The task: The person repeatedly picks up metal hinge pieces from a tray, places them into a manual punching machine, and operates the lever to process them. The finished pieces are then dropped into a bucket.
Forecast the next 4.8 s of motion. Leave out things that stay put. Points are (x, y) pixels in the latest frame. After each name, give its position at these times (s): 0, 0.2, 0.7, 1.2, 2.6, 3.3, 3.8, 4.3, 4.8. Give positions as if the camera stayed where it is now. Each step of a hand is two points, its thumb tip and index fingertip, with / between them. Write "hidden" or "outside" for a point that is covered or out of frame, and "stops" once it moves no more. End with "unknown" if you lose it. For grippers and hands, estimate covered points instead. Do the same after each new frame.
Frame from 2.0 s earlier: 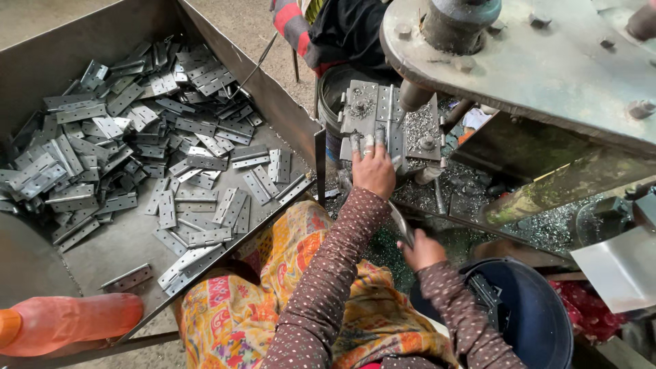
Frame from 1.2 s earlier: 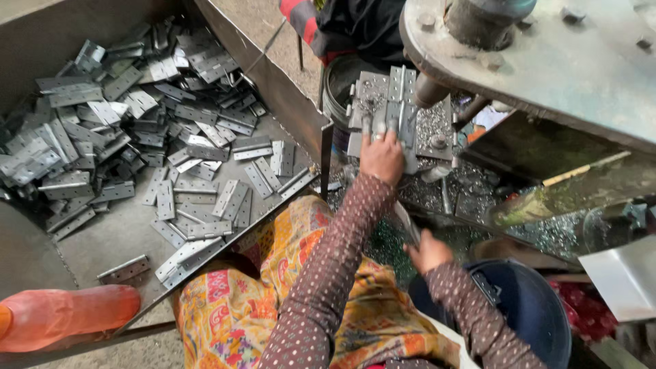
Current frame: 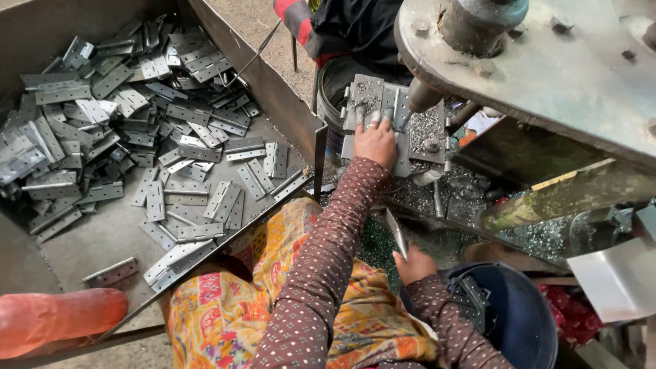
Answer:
metal machine lever: (397, 233) (398, 228) (400, 225) (402, 226) (399, 229) (408, 226) (408, 217) (407, 221) (416, 217)
steel hinge: (396, 107) (394, 109) (395, 100) (386, 146) (393, 128) (404, 117) (399, 103) stops
left hand: (390, 134)/(388, 132) (389, 139)/(387, 136) (389, 134)/(388, 132) (388, 178)/(384, 170) (397, 153)/(386, 143) (402, 140)/(397, 133) (396, 139)/(394, 134) (375, 162)/(376, 150) (233, 201)/(222, 195)
right hand: (399, 246)/(413, 244) (393, 252)/(410, 249) (393, 253)/(408, 253) (397, 243)/(417, 238) (398, 247)/(413, 239) (402, 248)/(419, 242) (401, 248)/(419, 245) (401, 245)/(421, 243) (410, 240)/(428, 241)

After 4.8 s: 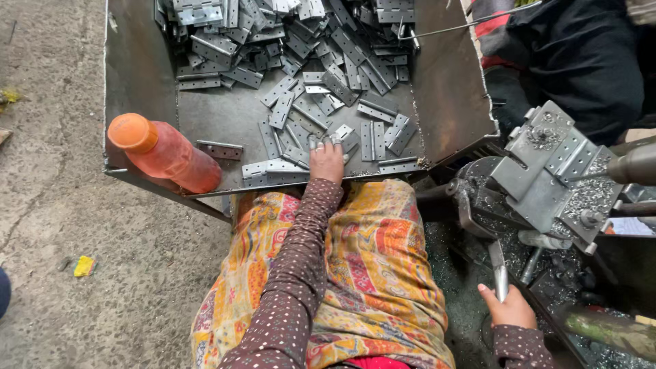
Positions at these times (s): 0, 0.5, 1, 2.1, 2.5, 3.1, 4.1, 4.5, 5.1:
metal machine lever: (498, 269) (496, 264) (489, 264) (483, 262) (482, 264) (470, 269) (493, 272) (484, 275) (472, 270)
steel hinge: (572, 158) (572, 158) (572, 158) (597, 136) (596, 133) hidden hidden hidden hidden
steel hinge: (338, 139) (337, 140) (527, 154) (571, 170) (568, 165) (572, 152) (551, 188) (540, 206) (541, 187)
left hand: (340, 152)/(334, 141) (334, 148)/(335, 145) (506, 158)/(508, 140) (548, 193)/(549, 180) (544, 191)/(538, 187) (544, 182)/(538, 176) (558, 218)/(567, 208) (527, 225)/(528, 203) (531, 204)/(532, 189)
right hand: (480, 286)/(494, 297) (478, 285)/(497, 294) (474, 281)/(494, 291) (456, 286)/(476, 295) (455, 286)/(475, 293) (459, 283)/(476, 293) (473, 286)/(491, 296) (470, 287)/(487, 294) (453, 286)/(470, 294)

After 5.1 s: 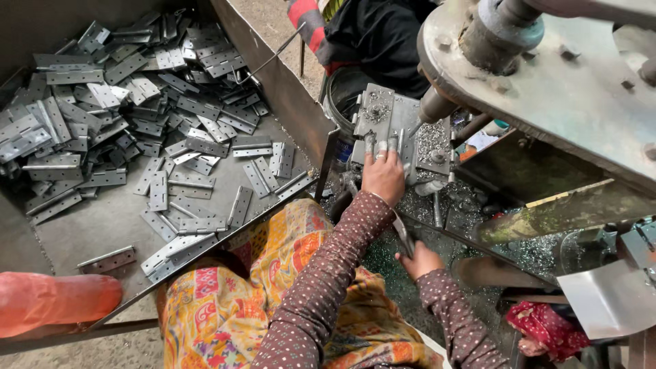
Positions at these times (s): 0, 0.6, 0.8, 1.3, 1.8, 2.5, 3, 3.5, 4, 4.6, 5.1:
metal machine lever: (403, 236) (400, 236) (402, 237) (407, 232) (404, 224) (411, 223) (408, 219) (412, 226) (416, 228) (411, 234) (412, 234)
steel hinge: (400, 147) (406, 131) (409, 128) (410, 118) (406, 110) (406, 110) (406, 110) (406, 110) (414, 110) (416, 105) (416, 101)
steel hinge: (202, 224) (202, 224) (202, 224) (202, 224) (202, 224) (194, 223) (227, 209) (381, 146) (408, 147) (409, 141) (409, 136)
left hand: (399, 163)/(395, 151) (404, 154)/(400, 145) (401, 159)/(398, 149) (403, 153)/(400, 151) (389, 150)/(389, 146) (195, 221)/(204, 211) (214, 220)/(224, 203) (386, 163)/(371, 129) (403, 170)/(401, 155) (404, 163)/(402, 150) (407, 157)/(403, 145)
right hand: (395, 258)/(412, 256) (396, 256)/(412, 252) (398, 255)/(416, 248) (398, 256)/(414, 254) (393, 255)/(405, 258) (407, 244)/(423, 247) (409, 243)/(427, 240) (409, 244)/(427, 243) (412, 246)/(434, 242) (404, 255)/(420, 252) (403, 256)/(417, 249)

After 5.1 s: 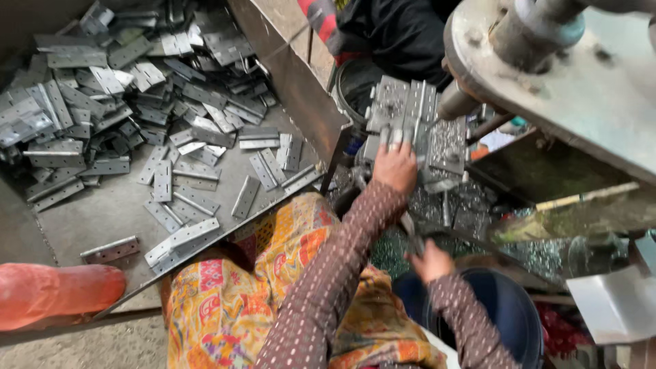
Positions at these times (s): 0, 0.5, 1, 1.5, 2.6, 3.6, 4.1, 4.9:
steel hinge: (422, 100) (424, 82) hidden hidden hidden hidden hidden hidden
steel hinge: (415, 136) (419, 116) (418, 110) (413, 151) (415, 147) (419, 135) (418, 119) (417, 112)
left hand: (412, 157)/(408, 145) (415, 145)/(411, 144) (410, 143)/(406, 143) (408, 184)/(405, 181) (413, 172)/(406, 156) (413, 161)/(411, 150) (414, 147)/(409, 141) (406, 166)/(405, 153)

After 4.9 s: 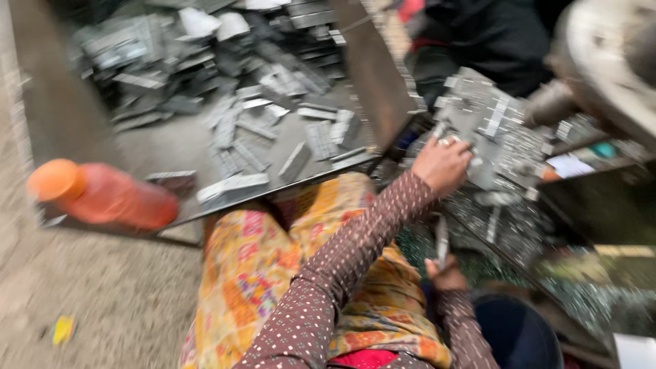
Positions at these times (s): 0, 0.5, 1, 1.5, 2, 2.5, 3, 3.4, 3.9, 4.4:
metal machine lever: (442, 240) (453, 234) (447, 233) (444, 247) (427, 251) (429, 251) (433, 250) (431, 249) (448, 240) (446, 239)
steel hinge: (294, 162) (291, 150) (309, 139) (470, 178) (477, 154) (481, 147) (483, 134) (492, 125) (485, 188) (469, 151)
left hand: (463, 172)/(465, 158) (297, 159)/(292, 150) (305, 153)/(303, 138) (466, 195)/(459, 175) (464, 175)/(463, 161) (468, 168)/(464, 158) (464, 168)/(461, 161) (473, 153)/(469, 150) (468, 199)/(471, 190) (466, 168)/(463, 145)
right hand: (421, 263)/(435, 264) (439, 251)/(456, 256) (437, 253)/(454, 257) (430, 259)/(451, 262) (424, 263)/(437, 264) (425, 263)/(445, 261) (420, 268)/(438, 268) (423, 265)/(439, 266) (433, 256)/(454, 262) (433, 256)/(453, 262)

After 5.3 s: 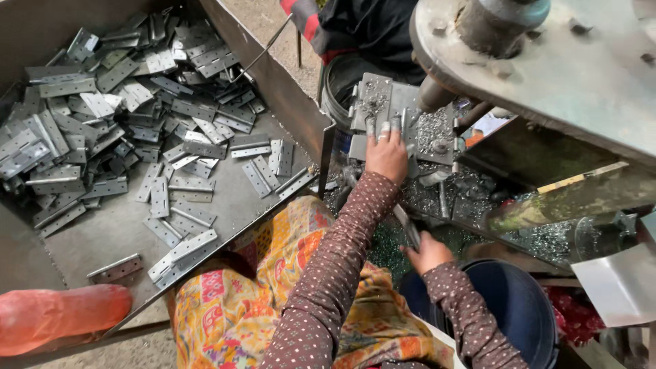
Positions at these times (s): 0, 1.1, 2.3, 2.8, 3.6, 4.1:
metal machine lever: (407, 227) (400, 239) (417, 228) (410, 228) (408, 229) (406, 224)
steel hinge: (403, 125) (406, 114) (406, 114) (406, 114) (407, 103) (407, 92)
steel hinge: (194, 244) (194, 244) (205, 244) (388, 153) (404, 144) (405, 128)
left hand: (401, 152)/(395, 142) (403, 155)/(400, 158) (209, 245)/(202, 230) (403, 171)/(385, 156) (400, 160)/(396, 148) (402, 155)/(397, 148)
right hand: (399, 260)/(415, 255) (401, 253)/(415, 251) (411, 248)/(430, 254) (404, 248)/(424, 248) (400, 256)/(417, 253) (397, 257)/(414, 254)

